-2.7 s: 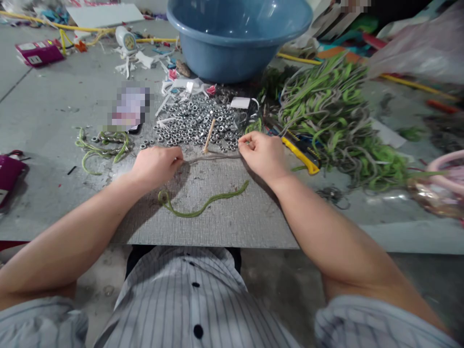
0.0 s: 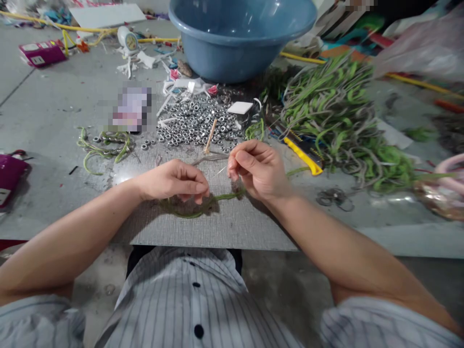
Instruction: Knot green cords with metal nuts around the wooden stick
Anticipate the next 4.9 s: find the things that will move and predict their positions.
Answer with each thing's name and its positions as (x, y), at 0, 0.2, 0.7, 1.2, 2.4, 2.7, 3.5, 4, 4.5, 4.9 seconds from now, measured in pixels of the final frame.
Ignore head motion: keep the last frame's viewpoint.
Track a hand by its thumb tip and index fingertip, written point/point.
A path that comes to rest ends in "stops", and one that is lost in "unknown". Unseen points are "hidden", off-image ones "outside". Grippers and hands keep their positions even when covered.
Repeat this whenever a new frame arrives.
thin metal wire: (225, 168) (229, 167) (215, 160) (235, 175) (249, 157) (249, 159) (214, 159) (208, 175) (239, 168) (232, 168)
left hand: (210, 194)/(204, 200) (207, 185)/(197, 196) (196, 148)/(208, 151) (212, 174)/(217, 171) (210, 189)/(210, 196) (212, 192)/(209, 196) (197, 160)/(211, 155) (211, 169)/(215, 165) (212, 184)/(213, 191) (209, 195)/(197, 209)
right hand: (237, 154)/(235, 157) (245, 150)/(242, 154) (219, 170)/(217, 171) (213, 180)/(210, 183) (220, 173)/(226, 176) (223, 171)/(229, 177) (226, 160)/(227, 166) (207, 191)/(202, 195) (215, 177)/(218, 184) (210, 183)/(219, 185)

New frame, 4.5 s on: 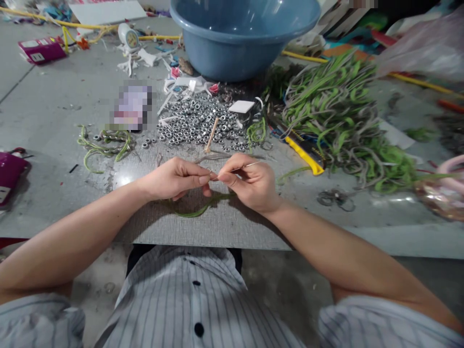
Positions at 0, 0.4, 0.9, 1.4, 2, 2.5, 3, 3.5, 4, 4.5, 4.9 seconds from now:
thin metal wire: (241, 167) (234, 167) (219, 179) (212, 158) (210, 169) (216, 174) (215, 177) stops
left hand: (214, 183)/(214, 190) (211, 194)/(198, 209) (212, 196)/(220, 198) (196, 156)/(217, 155) (204, 177)/(223, 142) (207, 193)/(230, 170) (212, 194)/(219, 195) (218, 182)/(213, 197) (214, 189)/(216, 193) (212, 187)/(209, 196) (213, 188)/(206, 197)
right hand: (217, 176)/(219, 183) (212, 182)/(221, 184) (228, 164)/(231, 167) (232, 147)/(237, 160) (209, 187)/(213, 187) (212, 186)/(212, 147) (211, 184)/(208, 176) (211, 181)/(212, 178) (212, 178)/(209, 178) (210, 178)/(197, 171) (210, 179)/(198, 173)

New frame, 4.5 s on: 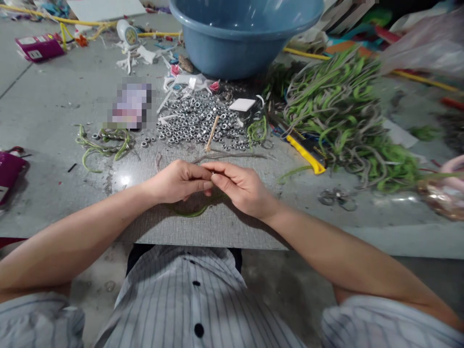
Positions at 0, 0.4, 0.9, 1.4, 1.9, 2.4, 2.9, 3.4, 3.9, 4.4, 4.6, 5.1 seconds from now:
thin metal wire: (212, 176) (213, 176) (212, 175) (213, 182) (213, 184) (214, 185) (215, 185) (215, 188) (214, 187) (214, 189) (214, 189) (212, 181)
left hand: (212, 186)/(209, 195) (213, 187)/(206, 196) (220, 181)/(212, 187) (218, 180)/(209, 189) (215, 184)/(208, 194) (214, 184)/(209, 197) (219, 188)/(208, 202) (220, 188)/(203, 202) (222, 186)/(206, 200) (222, 187)/(203, 202) (222, 188)/(204, 203) (215, 165)/(214, 186)
right hand: (209, 178)/(197, 170) (210, 178)/(198, 172) (216, 171)/(215, 176) (224, 174)/(218, 188) (219, 182)/(215, 191) (224, 175)/(213, 193) (218, 176)/(212, 200) (213, 176)/(212, 199) (215, 170)/(227, 196) (213, 172)/(229, 201) (214, 174)/(231, 203) (221, 158)/(230, 188)

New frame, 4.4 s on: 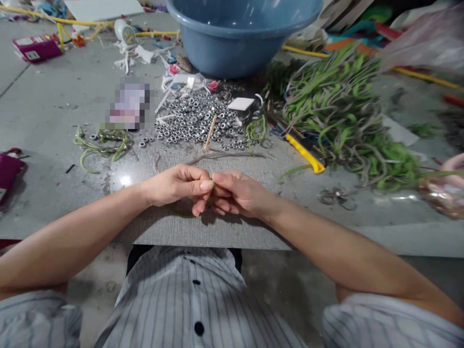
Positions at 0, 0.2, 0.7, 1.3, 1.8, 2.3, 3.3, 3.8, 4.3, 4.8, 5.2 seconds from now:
thin metal wire: (211, 189) (211, 189) (209, 181) (205, 174) (204, 175) (204, 175) (209, 174) (209, 174) (209, 176) (210, 178) (210, 169)
left hand: (219, 187)/(200, 203) (219, 188)/(202, 203) (212, 165)/(212, 186) (203, 171)/(202, 174) (200, 175)/(197, 177) (197, 176)/(195, 182) (207, 174)/(204, 177) (215, 172)/(202, 183) (217, 177)/(200, 192) (222, 182)/(203, 199) (215, 167)/(206, 179)
right hand: (210, 172)/(227, 201) (211, 175)/(229, 203) (218, 158)/(228, 188) (205, 174)/(209, 176) (207, 170)/(206, 174) (206, 171)/(205, 178) (210, 167)/(207, 171) (209, 177)/(214, 178) (217, 177)/(214, 185) (215, 180)/(214, 195) (221, 172)/(222, 184)

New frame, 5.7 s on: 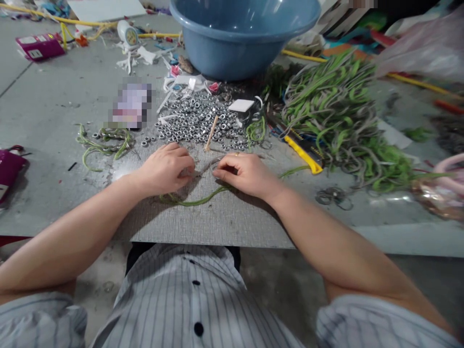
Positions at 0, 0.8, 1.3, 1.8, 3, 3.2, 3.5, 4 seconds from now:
green cord: (201, 201) (201, 201) (198, 198) (194, 184) (199, 187) (192, 183) (174, 183) (182, 181)
thin metal wire: (215, 171) (218, 162) (219, 161) (219, 161) (219, 161) (219, 161) (219, 161) (223, 153)
left hand: (186, 174)/(187, 175) (176, 152)/(183, 154) (197, 162)/(198, 164) (217, 174)/(213, 179) (195, 132)/(186, 152) (193, 131)/(182, 148) (196, 141)/(186, 156) (205, 156)/(197, 165)
right hand: (211, 172)/(219, 176) (217, 168)/(218, 170) (213, 185)/(219, 189) (210, 169)/(217, 171) (208, 188)/(212, 202) (207, 182)/(212, 194) (217, 167)/(220, 167) (225, 156)/(227, 161)

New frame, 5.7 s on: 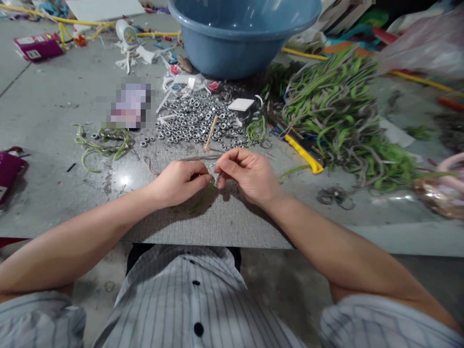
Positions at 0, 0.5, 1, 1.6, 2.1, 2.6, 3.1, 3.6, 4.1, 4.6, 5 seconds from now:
green cord: (197, 196) (183, 192) (179, 160) (176, 186) (179, 189) (180, 177) (180, 177) (180, 181) (186, 179) (198, 184) (202, 152)
gray cord: (207, 158) (207, 158) (207, 158) (204, 163) (211, 172) (241, 141) (256, 136) (261, 136) (240, 180) (224, 166) (229, 174)
thin metal wire: (215, 177) (206, 162) (184, 119) (199, 151) (209, 151) (197, 149) (201, 149) (206, 147) (205, 149) (207, 155) (210, 155)
left hand: (209, 177)/(201, 188) (212, 155)/(199, 167) (186, 132)/(179, 146) (195, 150)/(191, 159) (205, 161)/(197, 169) (201, 151)/(191, 161) (201, 152)/(191, 162) (204, 156)/(194, 165) (201, 149)/(193, 161) (205, 155)/(198, 168) (214, 154)/(200, 167)
right hand: (218, 159)/(220, 167) (208, 173)/(209, 179) (214, 165)/(210, 170) (213, 163)/(213, 169) (212, 167)/(206, 156) (253, 134)/(243, 154) (278, 117)/(241, 145) (289, 114)/(248, 138) (272, 123)/(257, 142) (217, 165)/(210, 160) (223, 162)/(213, 158)

